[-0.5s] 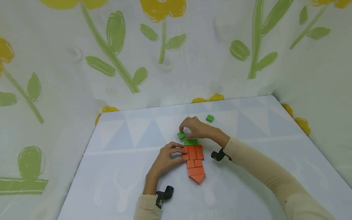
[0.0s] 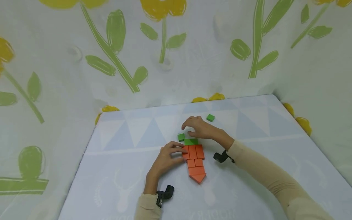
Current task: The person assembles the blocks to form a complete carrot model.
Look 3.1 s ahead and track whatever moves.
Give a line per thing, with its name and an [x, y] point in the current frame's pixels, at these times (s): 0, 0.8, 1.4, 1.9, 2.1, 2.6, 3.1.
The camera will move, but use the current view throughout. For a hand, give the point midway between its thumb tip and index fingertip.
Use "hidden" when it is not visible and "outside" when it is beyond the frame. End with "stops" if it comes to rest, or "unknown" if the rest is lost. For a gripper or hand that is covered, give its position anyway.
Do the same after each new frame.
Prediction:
small green square block: [211, 118] [211, 118] [211, 118] [211, 118] [210, 117] [204, 123] [199, 135]
right hand: [184, 132] [179, 137] [182, 135] [209, 116] [213, 118] [205, 125] [200, 136]

